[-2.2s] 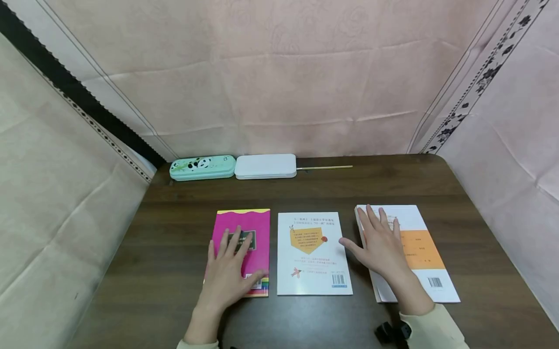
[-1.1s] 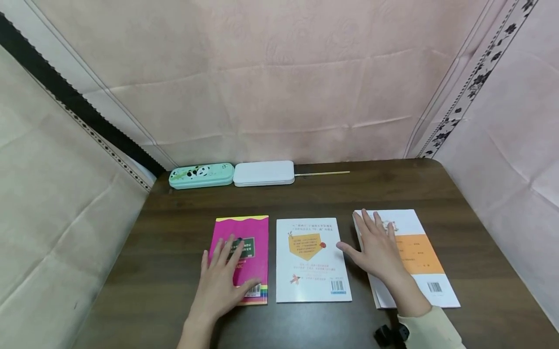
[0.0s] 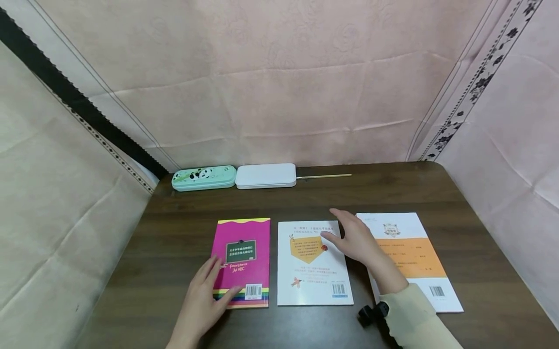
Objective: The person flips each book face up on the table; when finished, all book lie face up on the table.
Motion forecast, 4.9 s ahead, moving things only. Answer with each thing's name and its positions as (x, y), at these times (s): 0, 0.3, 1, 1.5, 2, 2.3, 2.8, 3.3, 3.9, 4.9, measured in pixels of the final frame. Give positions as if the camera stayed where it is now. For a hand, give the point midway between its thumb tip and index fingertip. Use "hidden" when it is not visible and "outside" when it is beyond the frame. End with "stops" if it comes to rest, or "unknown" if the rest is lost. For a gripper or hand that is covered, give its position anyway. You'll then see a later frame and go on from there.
pink ABC book: (240, 261) (240, 261) (240, 261) (240, 261) (240, 261) (240, 261) (243, 254) (244, 256) (244, 247) (239, 229)
left hand: (231, 272) (226, 277) (222, 287) (223, 288) (223, 288) (224, 286) (224, 281) (223, 286) (218, 286) (206, 273)
right hand: (324, 222) (316, 220) (294, 218) (281, 220) (273, 221) (269, 222) (266, 220) (267, 218) (268, 211) (266, 187)

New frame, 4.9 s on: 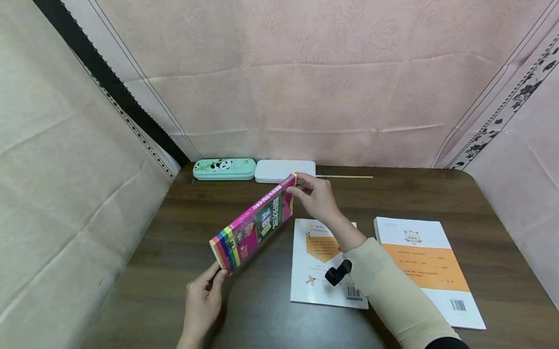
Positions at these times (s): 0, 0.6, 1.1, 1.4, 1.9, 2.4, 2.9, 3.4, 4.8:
pink ABC book: (259, 223) (253, 228) (257, 235) (254, 237) (252, 246) stops
left hand: (223, 262) (219, 262) (217, 263) (213, 264) (220, 272) (216, 277) (218, 266) (218, 268) (229, 273)
right hand: (287, 183) (284, 185) (281, 192) (280, 196) (268, 213) (276, 216) (290, 233) (287, 226) (279, 219)

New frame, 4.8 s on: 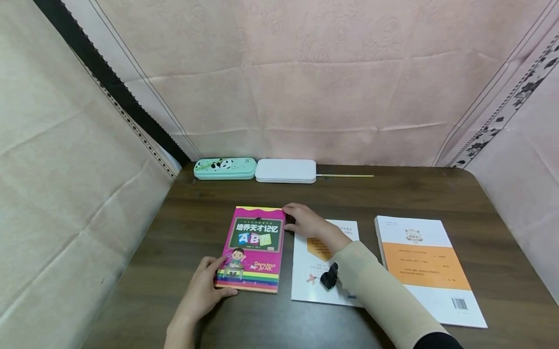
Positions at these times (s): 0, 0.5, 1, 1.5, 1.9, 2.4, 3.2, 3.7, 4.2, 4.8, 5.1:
thin white cartoon cat book: (328, 261) (328, 261) (328, 261) (328, 261) (328, 261) (328, 261) (330, 256) (332, 248) (332, 242) (331, 226) (330, 223)
left hand: (230, 272) (241, 266) (265, 261) (282, 264) (290, 264) (306, 283) (302, 277) (298, 271) (291, 258) (287, 250) (284, 249)
right hand: (279, 219) (289, 214) (311, 217) (328, 221) (342, 223) (348, 226) (356, 228) (364, 222) (369, 212) (370, 200) (368, 198)

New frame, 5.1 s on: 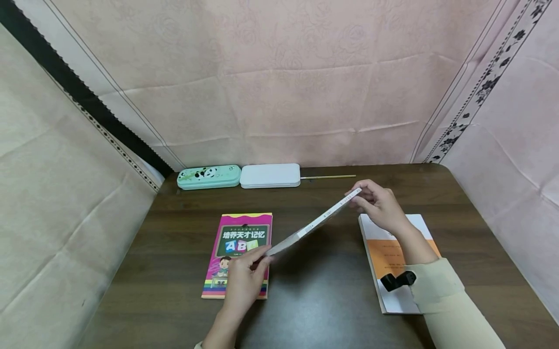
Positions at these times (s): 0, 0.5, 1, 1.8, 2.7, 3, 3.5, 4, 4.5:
thin white cartoon cat book: (314, 223) (312, 224) (311, 226) (303, 244) (305, 246) (302, 245) (306, 244) (314, 246) (316, 247)
left hand: (271, 252) (274, 255) (277, 259) (270, 256) (263, 243) (263, 246) (270, 254) (286, 266) (287, 269)
right hand: (349, 196) (346, 191) (341, 189) (318, 213) (336, 250) (336, 243) (335, 226) (330, 221) (329, 221)

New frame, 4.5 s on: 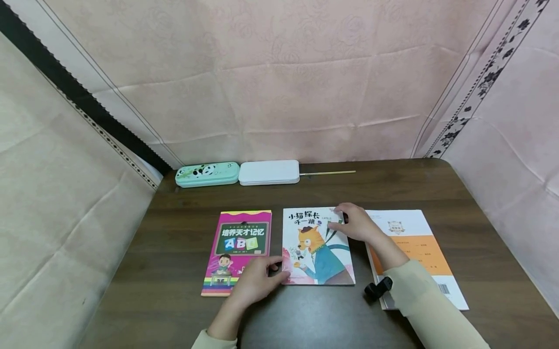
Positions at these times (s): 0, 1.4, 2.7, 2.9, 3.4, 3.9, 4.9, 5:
left hand: (286, 267) (337, 267) (380, 291) stops
right hand: (328, 218) (376, 209) (403, 217) (405, 218) (409, 216) (421, 213) (433, 215) (432, 215)

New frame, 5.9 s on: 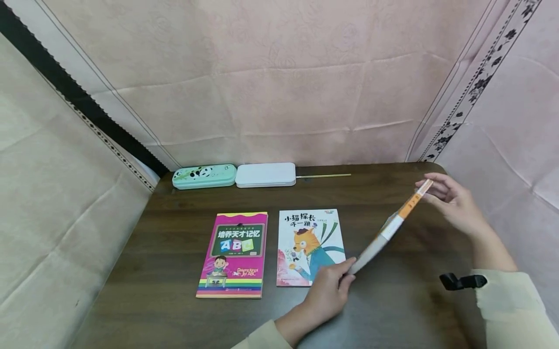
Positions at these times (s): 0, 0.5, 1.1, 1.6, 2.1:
thick white and orange book: (392, 226) (383, 228) (374, 238) (371, 245) (372, 245)
left hand: (355, 267) (352, 267) (337, 258) (329, 241) (327, 226)
right hand: (420, 188) (409, 181) (389, 195) (381, 212) (405, 241)

